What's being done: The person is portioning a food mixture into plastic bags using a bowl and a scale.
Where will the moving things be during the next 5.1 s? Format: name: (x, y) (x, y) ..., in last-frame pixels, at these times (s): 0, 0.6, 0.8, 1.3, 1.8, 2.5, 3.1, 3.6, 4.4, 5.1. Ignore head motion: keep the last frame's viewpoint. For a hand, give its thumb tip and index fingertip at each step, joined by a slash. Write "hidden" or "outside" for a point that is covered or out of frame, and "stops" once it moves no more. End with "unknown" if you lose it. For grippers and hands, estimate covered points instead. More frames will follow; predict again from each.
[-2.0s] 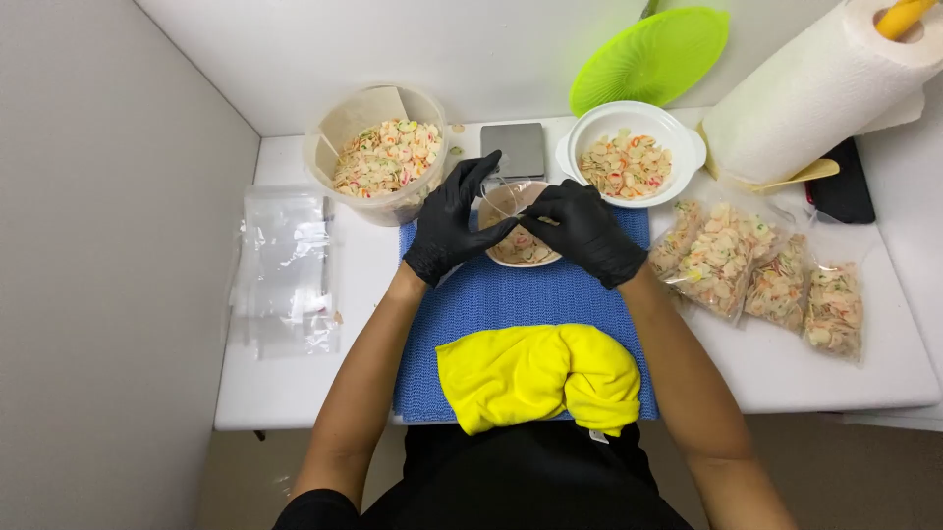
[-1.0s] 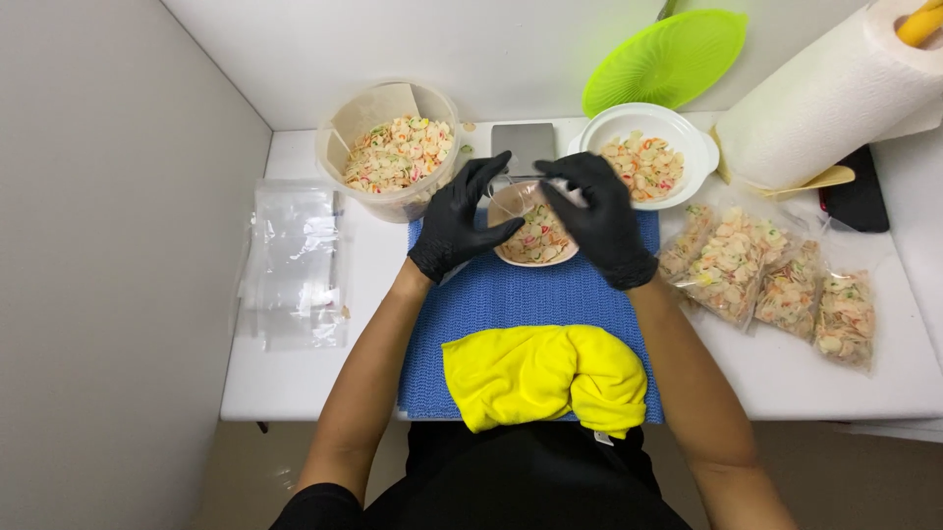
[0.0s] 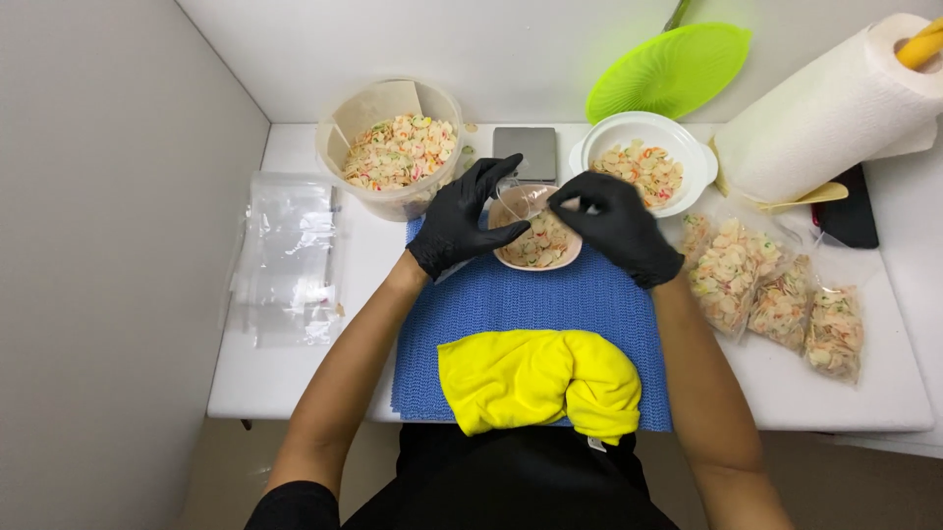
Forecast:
clear plastic bag: (494, 212) (494, 213) (495, 212) (498, 212) (496, 213) (499, 212) (472, 212) (485, 208) (493, 209) (493, 208)
left hand: (529, 225)/(520, 158) (529, 223)/(516, 157) (527, 225)/(516, 158) (527, 225)/(518, 160) (529, 224)/(519, 157) (531, 226)/(522, 159) (498, 212)/(484, 151) (526, 217)/(499, 135) (531, 222)/(512, 151) (526, 219)/(512, 150)
right hand: (551, 211)/(548, 197) (530, 240)/(537, 230) (533, 232)/(545, 228) (552, 180)/(553, 170) (524, 233)/(531, 231) (541, 190)/(546, 182) (523, 241)/(526, 227) (522, 230)/(519, 218) (516, 242)/(519, 237) (533, 189)/(539, 163)

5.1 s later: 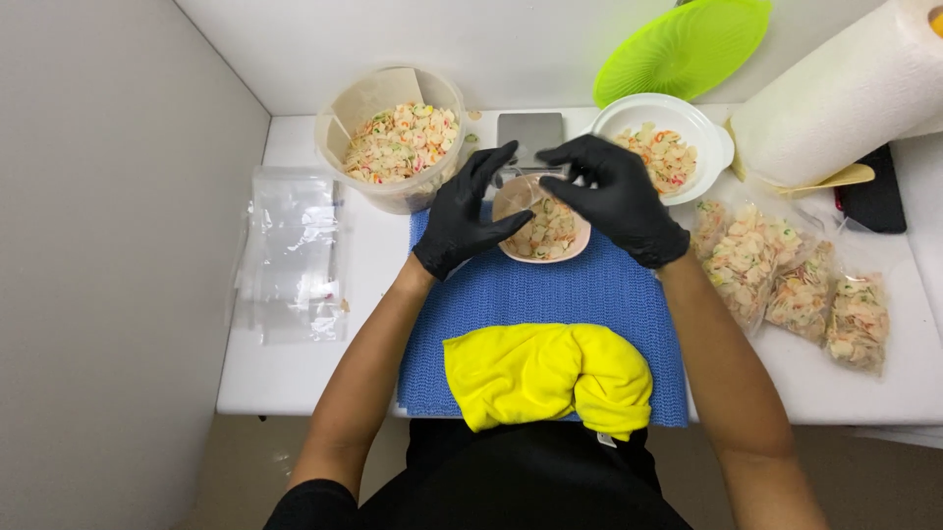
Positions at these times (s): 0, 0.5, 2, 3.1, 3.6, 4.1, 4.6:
right hand: (537, 184)/(543, 156) (530, 239)/(532, 226) (546, 177)/(548, 163) (531, 184)/(534, 164) (504, 226)/(518, 225) (557, 176)/(566, 166) (508, 229)/(522, 229)

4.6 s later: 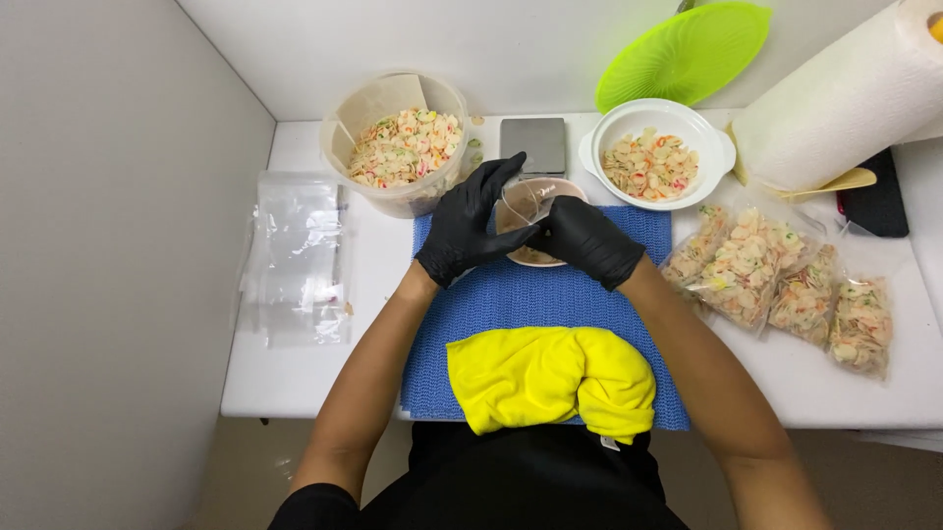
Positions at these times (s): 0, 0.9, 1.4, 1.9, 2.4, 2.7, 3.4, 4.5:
left hand: (538, 228)/(525, 154) (536, 230)/(522, 156) (534, 224)/(517, 150) (533, 225)/(515, 151) (528, 216)/(507, 142) (533, 220)/(515, 149) stops
right hand: (510, 231)/(524, 231) (573, 184)/(583, 171) (517, 238)/(523, 228) (565, 186)/(569, 174) (508, 247)/(512, 228) (533, 229)/(532, 222) (558, 171)/(555, 166) (534, 241)/(529, 221)

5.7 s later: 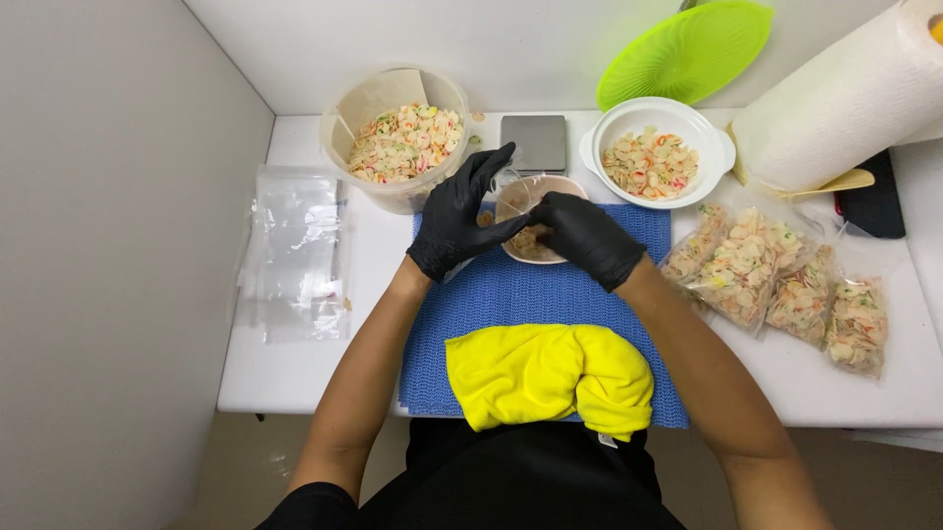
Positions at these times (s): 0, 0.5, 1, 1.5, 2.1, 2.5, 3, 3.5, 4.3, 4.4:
right hand: (535, 241)/(525, 226) (541, 236)/(538, 222) (551, 216)/(546, 211) (559, 177)/(559, 155) (538, 226)/(542, 225) (570, 160)/(578, 153) (538, 243)/(540, 227) (546, 226)/(542, 217) (534, 233)/(536, 221) (532, 231)/(533, 229)

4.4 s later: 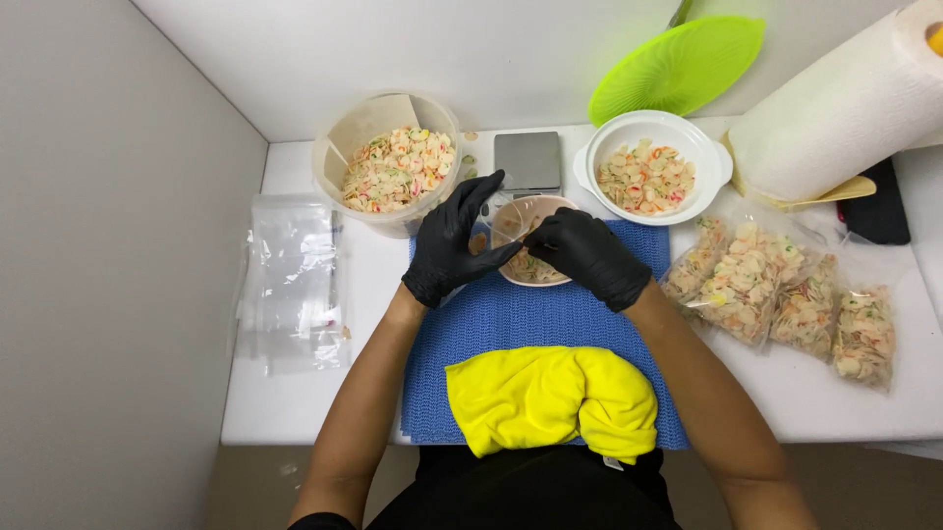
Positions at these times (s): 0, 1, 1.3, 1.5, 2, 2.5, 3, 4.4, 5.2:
clear plastic bag: (486, 233) (491, 237) (494, 239) (486, 233) (494, 238) (493, 241) (463, 256) (494, 238) (491, 238)
left hand: (522, 244)/(502, 173) (528, 246)/(513, 174) (529, 250)/(517, 177) (521, 244)/(502, 173) (526, 249)/(513, 178) (533, 259)/(513, 176) (529, 305)/(510, 232) (533, 258)/(512, 181) (529, 252)/(505, 173)
right hand: (528, 250)/(530, 248) (544, 244)/(543, 236) (543, 204)/(547, 187) (550, 215)/(553, 201) (561, 205)/(566, 198) (524, 261)/(546, 241) (545, 244)/(548, 238) (561, 196)/(567, 183) (547, 252)/(541, 239)

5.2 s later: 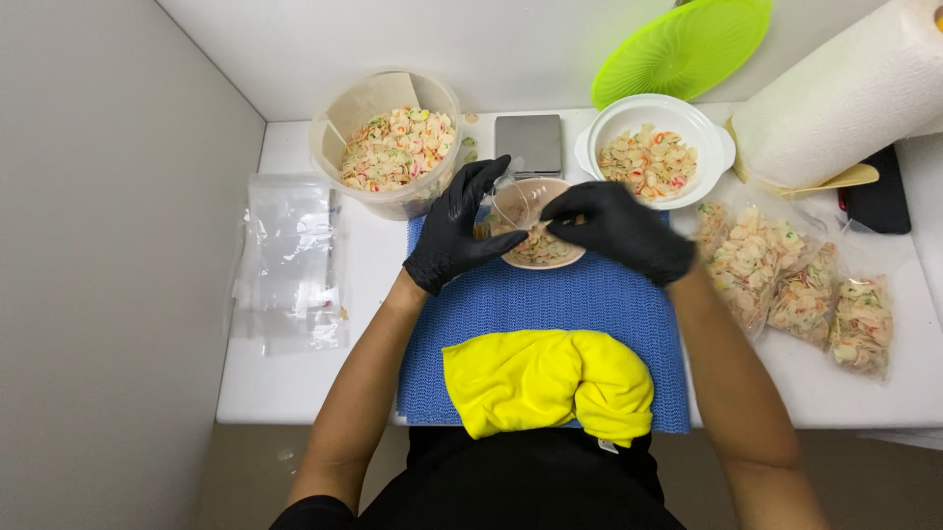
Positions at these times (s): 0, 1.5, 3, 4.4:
right hand: (547, 232)/(541, 219) (525, 243)/(525, 222) (519, 231)/(530, 225) (547, 180)/(548, 164)

